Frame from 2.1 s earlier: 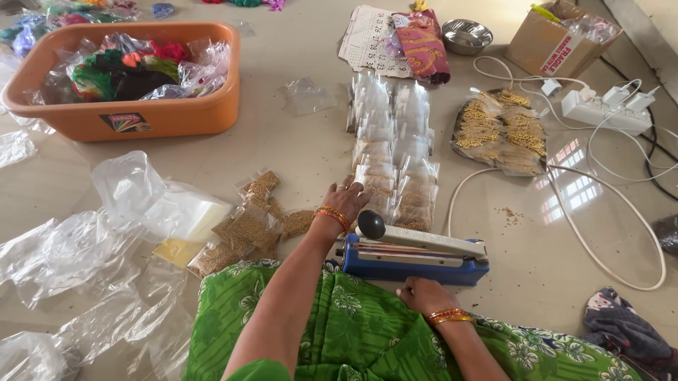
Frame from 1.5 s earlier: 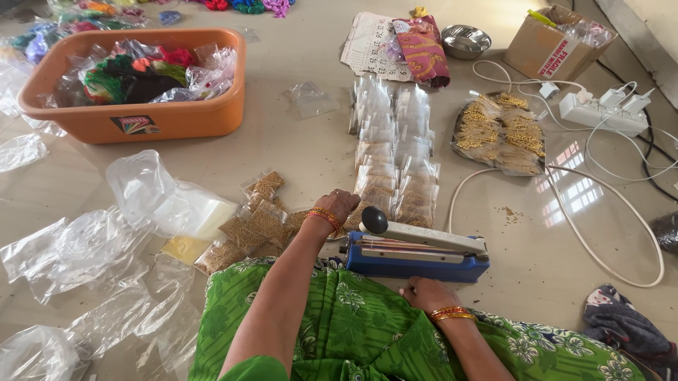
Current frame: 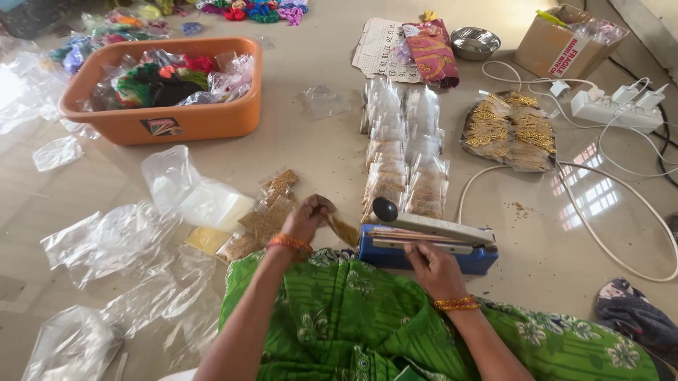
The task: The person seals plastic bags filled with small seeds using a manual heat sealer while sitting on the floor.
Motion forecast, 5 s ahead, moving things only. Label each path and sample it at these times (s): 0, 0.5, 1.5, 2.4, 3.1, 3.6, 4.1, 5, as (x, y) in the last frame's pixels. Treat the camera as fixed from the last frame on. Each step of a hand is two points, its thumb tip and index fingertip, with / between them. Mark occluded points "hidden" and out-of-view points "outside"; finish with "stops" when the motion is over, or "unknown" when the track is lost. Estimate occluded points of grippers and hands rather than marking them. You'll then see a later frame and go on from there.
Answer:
blue heat sealer with lever: (428, 239) (428, 239) (428, 239) (428, 239) (417, 224) (417, 222) (416, 229) (422, 225)
small clear bag of seeds: (342, 228) (388, 243) (401, 249) (410, 249) (414, 235) (412, 233) (406, 237) (393, 244)
left hand: (327, 213)/(332, 212) (367, 227)/(373, 226) (380, 229)/(377, 232) (403, 243)/(397, 251) (398, 234)/(399, 241) (389, 234)/(392, 242) (397, 233)/(400, 240) (377, 226)/(393, 239)
right hand: (407, 250)/(414, 256) (405, 248)/(402, 229) (420, 239)/(420, 240) (439, 236)/(446, 239) (324, 204)/(340, 192) (323, 201)/(347, 201) (354, 220)/(363, 185) (398, 245)/(405, 227)

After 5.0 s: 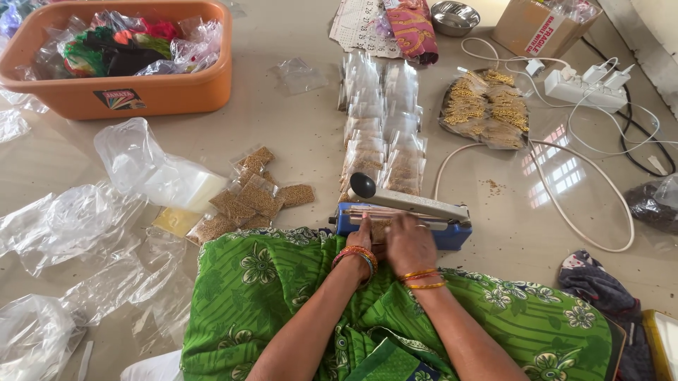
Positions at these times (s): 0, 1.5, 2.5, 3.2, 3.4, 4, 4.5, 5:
small clear bag of seeds: (380, 230) (277, 191) stops
small clear bag of seeds: hidden (366, 180) (346, 169) (396, 225) (398, 218) (394, 216) (386, 234) (388, 231)
left hand: (363, 213)/(379, 226) (359, 185)/(366, 174) (337, 165)/(334, 157) (378, 203)/(378, 190) (374, 202)/(379, 196) (372, 200)/(380, 203) (364, 211)/(363, 215) (375, 213)/(365, 227)
right hand: (385, 231)/(391, 214) (377, 261)/(392, 266) (402, 222)/(407, 234) (420, 207)/(418, 206) (424, 206)/(423, 204) (412, 218)/(410, 214) (399, 224)/(404, 223) (403, 219)/(408, 218)

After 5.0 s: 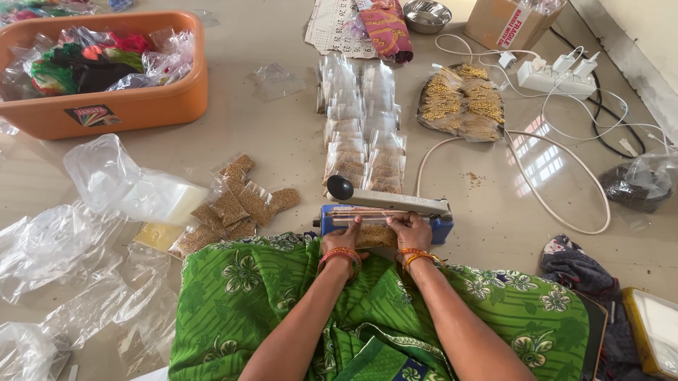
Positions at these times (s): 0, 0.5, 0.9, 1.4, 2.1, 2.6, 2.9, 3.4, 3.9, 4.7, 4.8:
small clear bag of seeds: (374, 233) (378, 230) (391, 230) (385, 231) hidden hidden hidden (369, 228) (379, 232) (269, 162) (269, 162)
left hand: (360, 216)/(351, 230) (373, 225)/(371, 232) (368, 229)/(373, 229) (365, 231)/(368, 230) (360, 225)/(368, 224) (365, 222)/(373, 230) (346, 217)/(362, 232) (342, 219)/(371, 232) (367, 235)/(366, 237) (330, 186)/(347, 164) (342, 183)/(352, 164)
right hand: (388, 220)/(393, 217) (412, 215)/(415, 218) (300, 193)/(308, 174) (295, 204)/(317, 210) (306, 198)/(319, 174) (366, 232)/(368, 213) (360, 239)/(362, 214) (372, 231)/(384, 214) (439, 195)/(434, 191) (366, 255)/(374, 255) (363, 256)/(370, 255)

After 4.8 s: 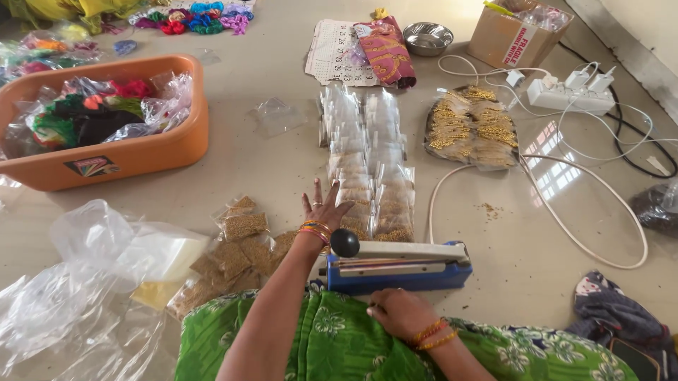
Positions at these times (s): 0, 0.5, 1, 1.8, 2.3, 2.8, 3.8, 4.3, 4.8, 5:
small clear bag of seeds: (353, 220) (318, 228) (365, 277) (390, 271) (386, 269) (384, 275) (389, 273) (374, 271) (396, 264) (397, 267)
left hand: (344, 224)/(354, 203) (318, 216)/(318, 221) (341, 275)/(330, 276) (369, 265)/(374, 258) (361, 263)/(364, 265) (355, 262)/(355, 265) (380, 266)/(377, 276) (383, 267)/(386, 276) (366, 261)/(371, 267) (366, 261)/(371, 266)
right hand: (371, 312)/(379, 309) (370, 311)/(374, 303) (398, 278)/(382, 270) (420, 261)/(417, 261) (410, 275)/(405, 274) (407, 263)/(409, 260) (407, 261)/(413, 262) (377, 244)/(388, 242) (290, 242)/(301, 221) (294, 246)/(317, 244)

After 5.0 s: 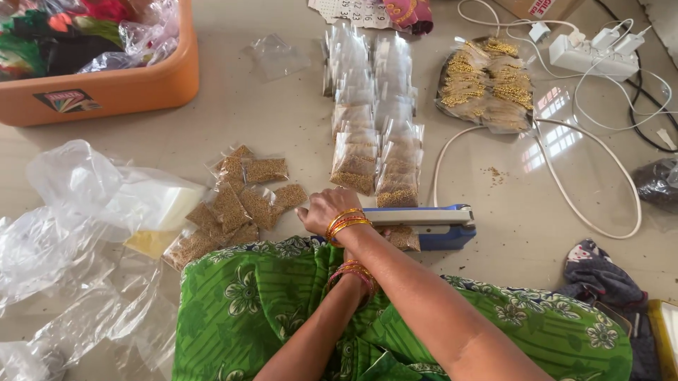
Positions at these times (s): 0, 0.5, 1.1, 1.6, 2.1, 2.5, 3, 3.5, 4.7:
small clear bag of seeds: (398, 237) (396, 234) (383, 245) (405, 244) (376, 244) (379, 237) (218, 212) (222, 220) (222, 220)
left hand: (368, 230)/(372, 234) (369, 229)/(375, 231) (367, 231)/(380, 242) (349, 232)/(370, 240) (344, 232)/(379, 241) (381, 239)/(386, 243) (246, 217)/(221, 214) (345, 195)/(355, 161) (334, 168)/(335, 166)
right hand: (298, 210)/(321, 209) (293, 205)/(314, 194) (386, 257)/(383, 240) (371, 264)/(367, 233) (385, 249)/(397, 229) (399, 235)/(400, 231) (383, 256)/(386, 252) (364, 282)/(372, 281) (360, 281)/(366, 279)

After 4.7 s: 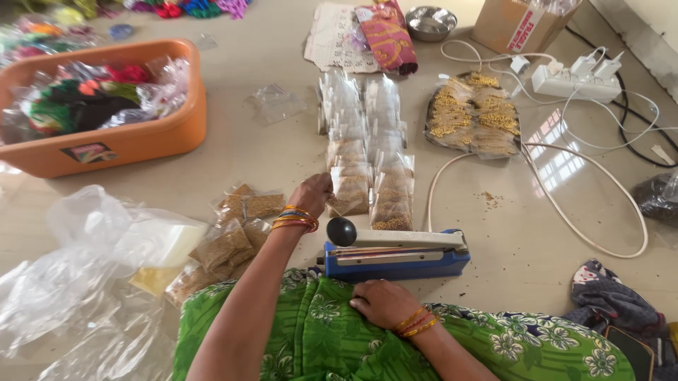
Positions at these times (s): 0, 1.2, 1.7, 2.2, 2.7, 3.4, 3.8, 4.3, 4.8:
small clear bag of seeds: (345, 202) (384, 265) (374, 271) (379, 272) (384, 262) (389, 263) (394, 258) (400, 252) (399, 252)
left hand: (325, 191)/(327, 190) (351, 247)/(365, 245) (344, 250)/(353, 247) (362, 255)/(359, 256) (367, 249)/(353, 262) (377, 257)/(376, 266) (374, 255)/(378, 262) (363, 250)/(369, 255) (365, 250)/(370, 252)
right hand: (353, 303)/(359, 301) (417, 245)/(404, 248) (399, 262)/(397, 256) (397, 256)/(399, 252) (398, 249)/(405, 250) (407, 245)/(419, 250) (337, 228)/(353, 217) (289, 234)/(318, 236) (288, 232)/(317, 229)

